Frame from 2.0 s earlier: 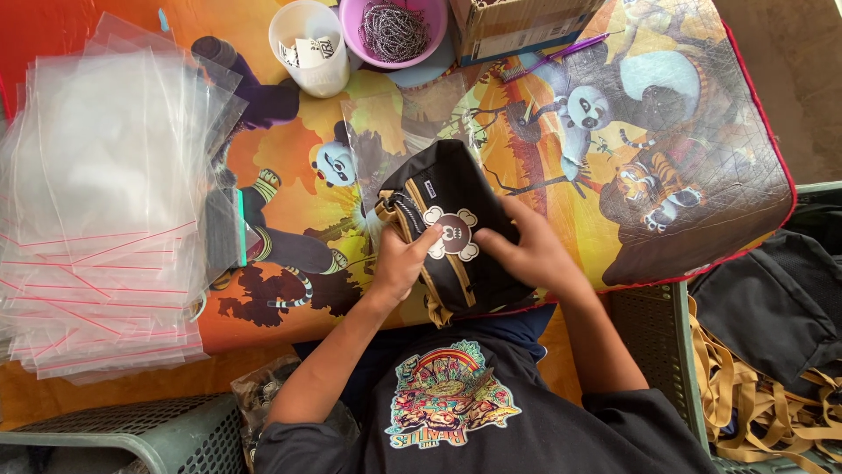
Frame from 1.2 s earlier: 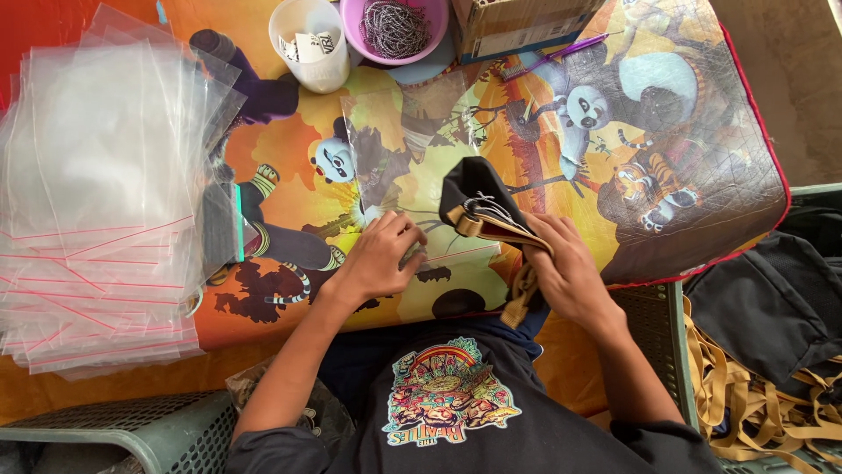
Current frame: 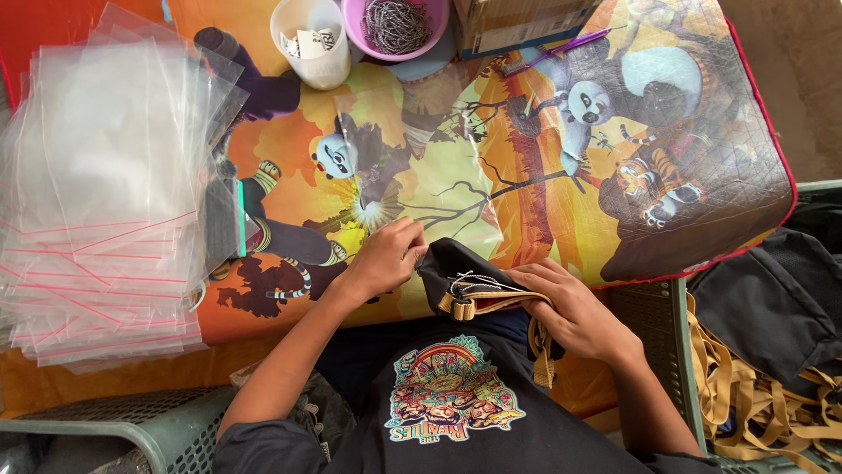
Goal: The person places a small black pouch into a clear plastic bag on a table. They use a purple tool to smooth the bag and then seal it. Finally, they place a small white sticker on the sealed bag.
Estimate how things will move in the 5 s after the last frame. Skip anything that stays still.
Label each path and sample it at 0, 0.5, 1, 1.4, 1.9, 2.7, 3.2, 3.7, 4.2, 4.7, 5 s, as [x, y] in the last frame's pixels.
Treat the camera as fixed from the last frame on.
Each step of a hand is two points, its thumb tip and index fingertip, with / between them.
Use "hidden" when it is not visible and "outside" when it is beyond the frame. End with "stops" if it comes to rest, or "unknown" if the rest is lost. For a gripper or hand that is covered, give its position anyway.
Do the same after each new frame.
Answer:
black pouch with tan zippers and skull tag: [471, 280] [489, 237] [461, 198] [453, 211] [439, 212] [423, 181] [419, 178] [425, 166] [429, 155] [428, 164] [428, 164]
left hand: [426, 249]/[418, 251] [449, 229]/[435, 236] [478, 219]/[462, 222] [456, 255]/[428, 223] [430, 271]/[410, 235] [411, 278]/[379, 220] [398, 269]/[391, 232] [398, 244]/[392, 232] [404, 249]/[393, 230] [321, 157]/[302, 122] [298, 103]/[279, 55]
right hand: [526, 297]/[499, 277] [524, 279]/[516, 245] [457, 242]/[488, 197] [508, 218]/[509, 172] [476, 240]/[491, 190] [477, 262]/[478, 201] [475, 250]/[472, 205] [473, 243]/[479, 210] [481, 229]/[483, 208] [370, 115]/[366, 97] [310, 38]/[312, 53]

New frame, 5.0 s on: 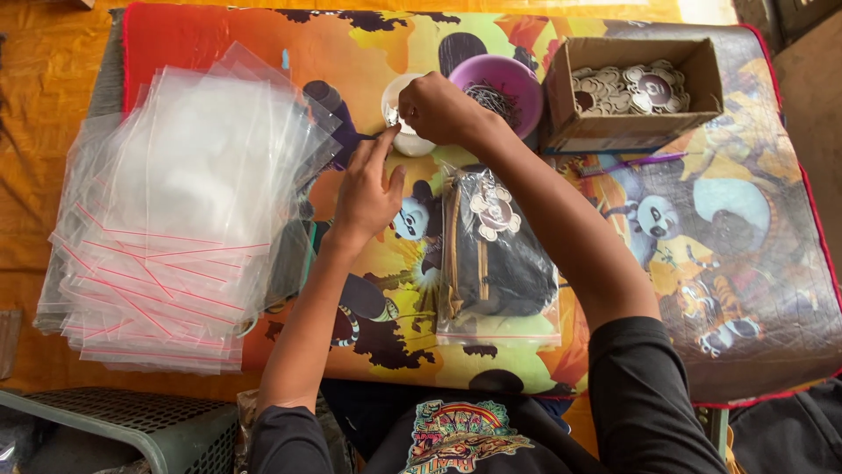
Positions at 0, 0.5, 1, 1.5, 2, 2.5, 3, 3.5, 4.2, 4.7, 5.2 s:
small white NAWRI sticker: hidden hidden [427, 92] [518, 312] [543, 369] [515, 296] [505, 264] stops
left hand: [400, 169]/[396, 126] [397, 160]/[395, 120] [406, 165]/[396, 130] [516, 315]/[502, 338] [476, 331]/[478, 328] [496, 336]/[494, 335] [492, 359]/[497, 312] [472, 292]/[477, 288] stops
right hand: [420, 111]/[418, 124] [406, 124]/[419, 128] [417, 96]/[427, 103] [531, 309]/[529, 305] [564, 388]/[563, 373] [468, 359]/[508, 286] [482, 373]/[516, 316] [571, 338]/[567, 337] [576, 339]/[567, 338] [564, 335]/[567, 334] [566, 332]/[566, 333]

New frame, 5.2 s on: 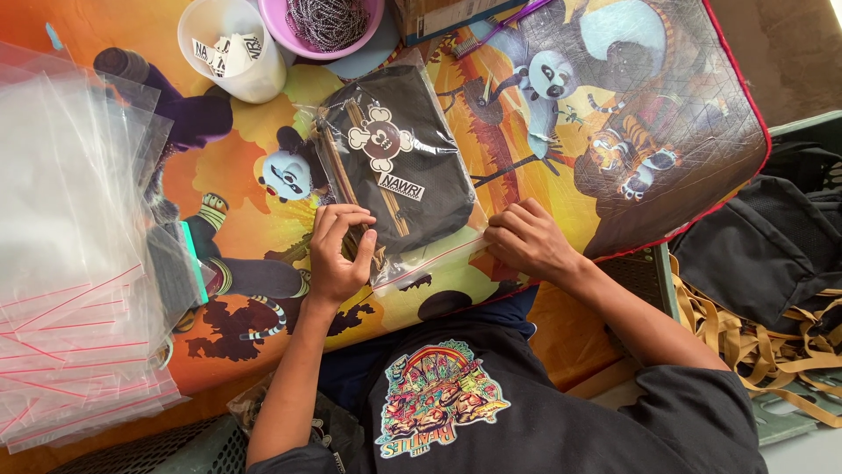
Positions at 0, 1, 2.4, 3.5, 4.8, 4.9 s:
right hand: [487, 233]/[487, 234] [481, 237]/[483, 236] [474, 243]/[477, 242] [467, 249]/[471, 249] [462, 252]/[463, 249] [461, 250]/[462, 249]

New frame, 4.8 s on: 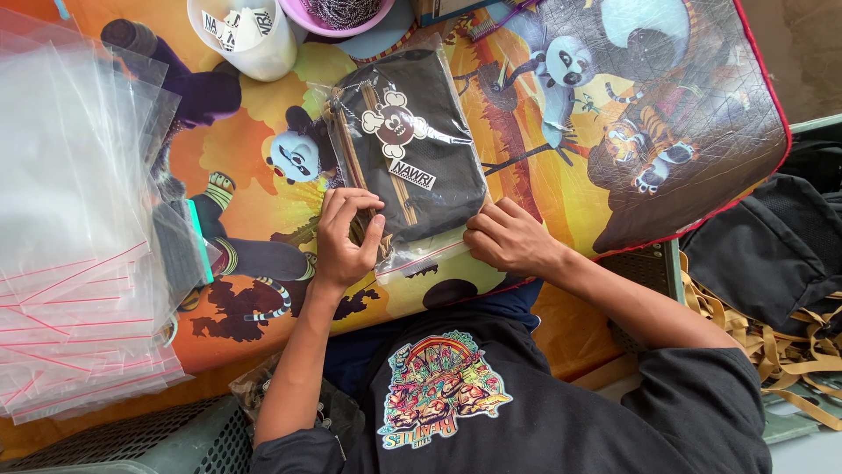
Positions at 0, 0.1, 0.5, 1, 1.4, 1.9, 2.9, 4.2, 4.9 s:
right hand: [470, 239]/[471, 237] [469, 238]/[470, 237] [465, 239]/[469, 237] [461, 240]/[466, 240] [459, 245]/[460, 242] [457, 253]/[463, 243] [443, 249]/[450, 248] [438, 249]/[445, 251] [434, 251]/[438, 255]

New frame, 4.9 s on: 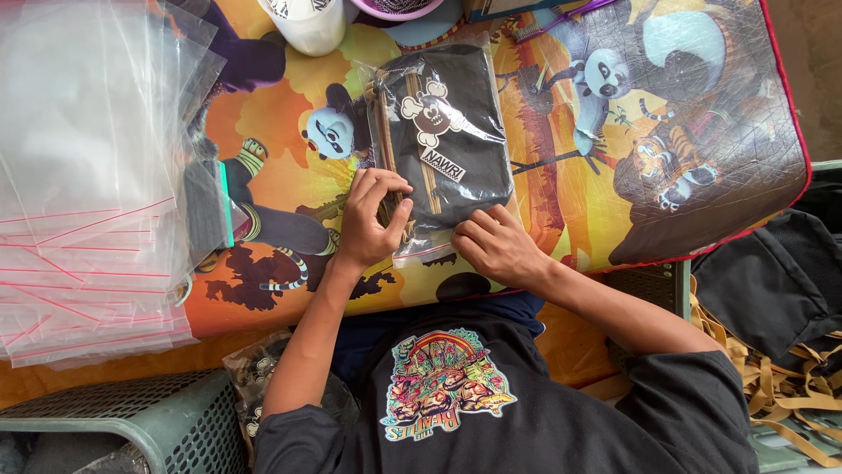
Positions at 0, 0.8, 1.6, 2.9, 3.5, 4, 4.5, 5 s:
right hand: [458, 238]/[460, 243] [478, 232]/[483, 241] [456, 242]/[459, 248] [438, 244]/[440, 246] [432, 247]/[435, 247] [428, 246]/[432, 246] [425, 248]/[429, 248] [416, 248]/[420, 248]

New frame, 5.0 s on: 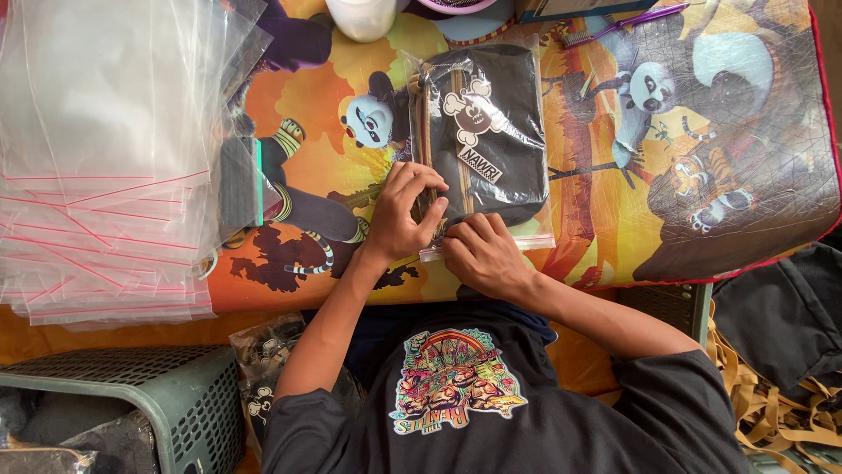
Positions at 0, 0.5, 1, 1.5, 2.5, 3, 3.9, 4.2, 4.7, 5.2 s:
black pouch with tan zippers and skull tag: [479, 136] [479, 136] [476, 150] [498, 175] [464, 198] [457, 193] stops
clear plastic zip bag: [479, 146] [479, 150] [479, 159] [493, 179] [467, 199] [459, 195] [465, 187] stops
left hand: [445, 197]/[446, 192] [443, 196]/[445, 189] [516, 257]/[532, 213] [499, 241]/[510, 204] [478, 196]/[490, 168] [453, 196]/[471, 148] [488, 190]/[507, 139] [475, 188]/[492, 139] [463, 182]/[489, 138] [466, 182]/[489, 140]
right hand: [447, 244]/[451, 244] [438, 244]/[439, 247] [480, 92]/[489, 41] [567, 155]/[584, 143] [459, 215]/[475, 190] [434, 206]/[478, 142] [439, 228]/[467, 157] [440, 224]/[470, 152] [437, 226]/[471, 157] [440, 225]/[471, 164]

